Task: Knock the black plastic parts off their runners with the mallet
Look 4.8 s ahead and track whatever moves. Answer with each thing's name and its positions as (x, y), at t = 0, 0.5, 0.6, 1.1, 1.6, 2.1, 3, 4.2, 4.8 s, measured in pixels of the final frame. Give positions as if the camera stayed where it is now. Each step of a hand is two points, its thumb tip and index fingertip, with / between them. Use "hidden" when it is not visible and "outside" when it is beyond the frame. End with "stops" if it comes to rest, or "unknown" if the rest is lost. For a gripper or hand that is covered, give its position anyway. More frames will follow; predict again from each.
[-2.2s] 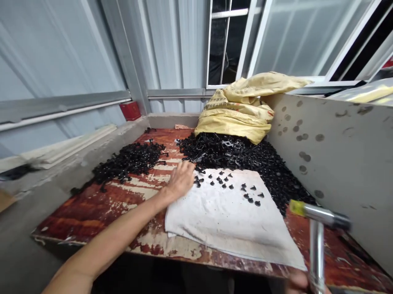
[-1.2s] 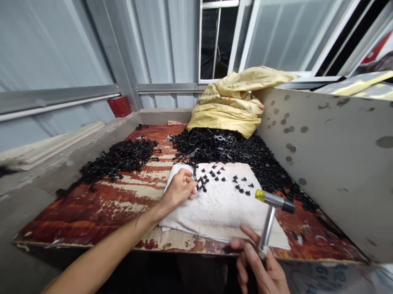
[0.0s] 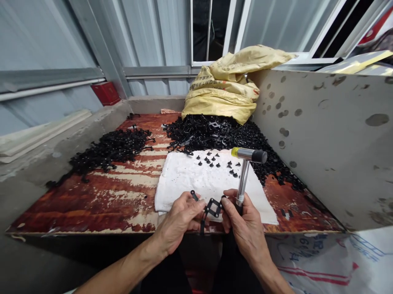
mallet with yellow and black tips: (243, 185) (242, 178) (238, 179) (235, 180) (235, 179) (235, 179) (226, 160) (213, 163) (224, 167)
black plastic diamond-shaped runner: (212, 208) (194, 168) (194, 165) (196, 162) (196, 162) (197, 162) (194, 163) (193, 164) (193, 153)
left hand: (207, 199)/(199, 201) (197, 164)/(191, 165) (198, 162)/(191, 162) (196, 161)/(193, 161) (196, 161)/(192, 160) (196, 161)/(193, 160) (195, 162)/(192, 160) (194, 163)/(192, 162) (194, 149)/(191, 149)
right hand: (223, 195)/(224, 196) (230, 187)/(230, 190) (232, 187)/(230, 191) (233, 187)/(228, 189) (233, 186)/(228, 190) (234, 186)/(229, 190) (231, 170)/(228, 169) (226, 173)/(214, 163) (224, 170)/(223, 164)

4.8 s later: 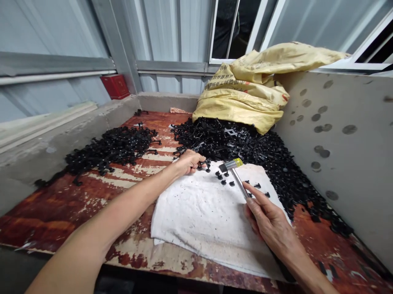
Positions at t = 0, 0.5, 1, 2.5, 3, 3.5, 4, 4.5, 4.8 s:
mallet with yellow and black tips: (243, 189) (244, 190) (244, 189) (226, 173) (232, 167) (224, 176) (260, 193) (267, 206) (266, 206)
black plastic diamond-shaped runner: (203, 164) (204, 164) (205, 164) (204, 165) (205, 165) (204, 166) (203, 170) (217, 188) (218, 189)
left hand: (205, 158)/(202, 159) (206, 159)/(202, 160) (206, 159)/(202, 159) (205, 160)/(201, 158) (206, 161)/(200, 158) (206, 163)/(201, 160) (203, 164)/(201, 167) (221, 185)/(217, 188) (221, 185)/(218, 189)
right hand: (245, 197)/(240, 184) (245, 196)/(240, 184) (245, 197)/(239, 185) (240, 190)/(225, 169) (241, 191)/(230, 168) (240, 194)/(227, 172) (257, 204)/(255, 186) (269, 215)/(262, 197) (268, 214)/(260, 196)

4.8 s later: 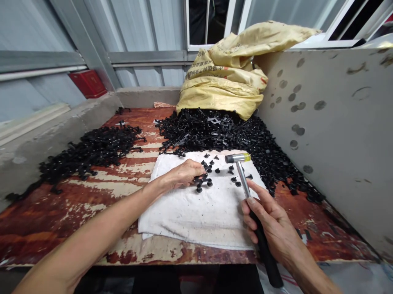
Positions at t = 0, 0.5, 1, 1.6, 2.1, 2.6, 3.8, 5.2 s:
mallet with yellow and black tips: (246, 188) (245, 188) (246, 188) (245, 189) (243, 179) (249, 163) (227, 183) (237, 184)
black plastic diamond-shaped runner: (202, 178) (202, 178) (202, 177) (202, 178) (200, 176) (200, 178) (208, 189) (204, 172)
left hand: (205, 173)/(201, 177) (205, 173)/(201, 177) (204, 171)/(201, 175) (205, 173)/(201, 176) (203, 172)/(199, 175) (203, 174)/(196, 176) (208, 186)/(202, 194) (200, 169)/(200, 174)
right hand: (245, 194)/(242, 179) (245, 195)/(243, 180) (246, 196)/(242, 179) (246, 196)/(242, 179) (247, 195)/(240, 175) (249, 188)/(236, 162) (215, 191)/(219, 195) (232, 192)/(229, 194)

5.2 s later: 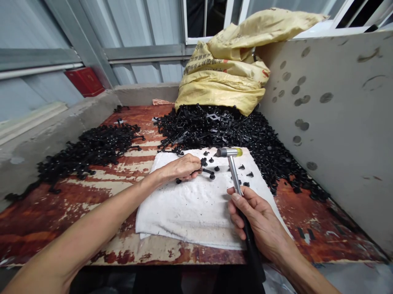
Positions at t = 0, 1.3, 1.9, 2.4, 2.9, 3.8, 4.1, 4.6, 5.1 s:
mallet with yellow and black tips: (236, 183) (237, 184) (231, 172) (233, 155) (234, 161) hidden hidden (244, 186) (258, 188)
black plastic diamond-shaped runner: hidden hidden hidden hidden hidden hidden (165, 149) (222, 205) (224, 190)
left hand: (199, 167)/(198, 172) (200, 170)/(195, 174) (200, 171)/(198, 174) (199, 170)/(198, 173) (199, 171)/(198, 174) (167, 148)/(165, 146) (158, 142)/(161, 142) (231, 207)/(218, 200) (232, 204)/(221, 201)
right hand: (230, 191)/(228, 193) (230, 192)/(227, 193) (240, 189)/(227, 168) (241, 181)/(225, 157) (239, 184)/(225, 163) unknown

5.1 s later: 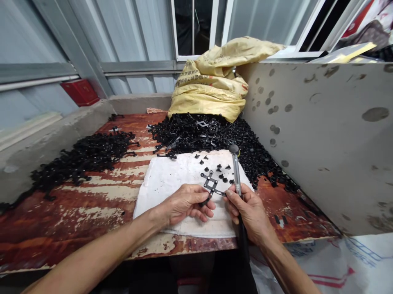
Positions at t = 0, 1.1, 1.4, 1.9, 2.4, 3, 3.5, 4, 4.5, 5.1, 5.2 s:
mallet with yellow and black tips: (237, 181) (236, 181) (236, 182) (236, 182) (230, 171) (223, 173) (227, 171) (216, 171) (215, 172) (232, 173) (232, 173)
black plastic diamond-shaped runner: (211, 185) (199, 174) (200, 175) (200, 175) (200, 174) (200, 175) (207, 186) (204, 183) (199, 177) (197, 163) (197, 162)
left hand: (216, 195)/(208, 196) (200, 169)/(200, 175) (201, 170)/(201, 175) (200, 171)/(201, 175) (200, 171)/(201, 174) (200, 172)/(199, 175) (211, 179)/(204, 186) (203, 175)/(203, 176) (201, 173)/(198, 170) (197, 160)/(192, 159) (197, 160)/(193, 159)
right hand: (224, 188)/(230, 192) (225, 187)/(224, 192) (226, 187)/(225, 192) (225, 188)/(226, 193) (237, 183)/(227, 169) (240, 188)/(225, 170) (222, 179)/(222, 181) (208, 175)/(211, 179) (206, 175)/(210, 181) (222, 178)/(225, 183) (222, 178)/(225, 183)

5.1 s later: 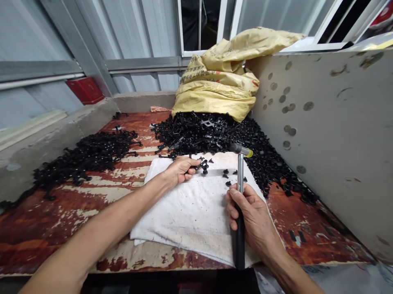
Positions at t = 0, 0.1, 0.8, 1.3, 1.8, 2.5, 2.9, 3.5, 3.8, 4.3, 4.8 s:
mallet with yellow and black tips: (241, 181) (241, 181) (240, 181) (240, 181) (235, 181) (236, 158) (224, 169) (240, 182) stops
right hand: (229, 187)/(232, 191) (229, 187)/(232, 191) (229, 187)/(232, 190) (229, 187)/(232, 191) (228, 184)/(227, 186) (242, 180)/(230, 159) (238, 182)/(224, 166) (242, 186)/(237, 175) stops

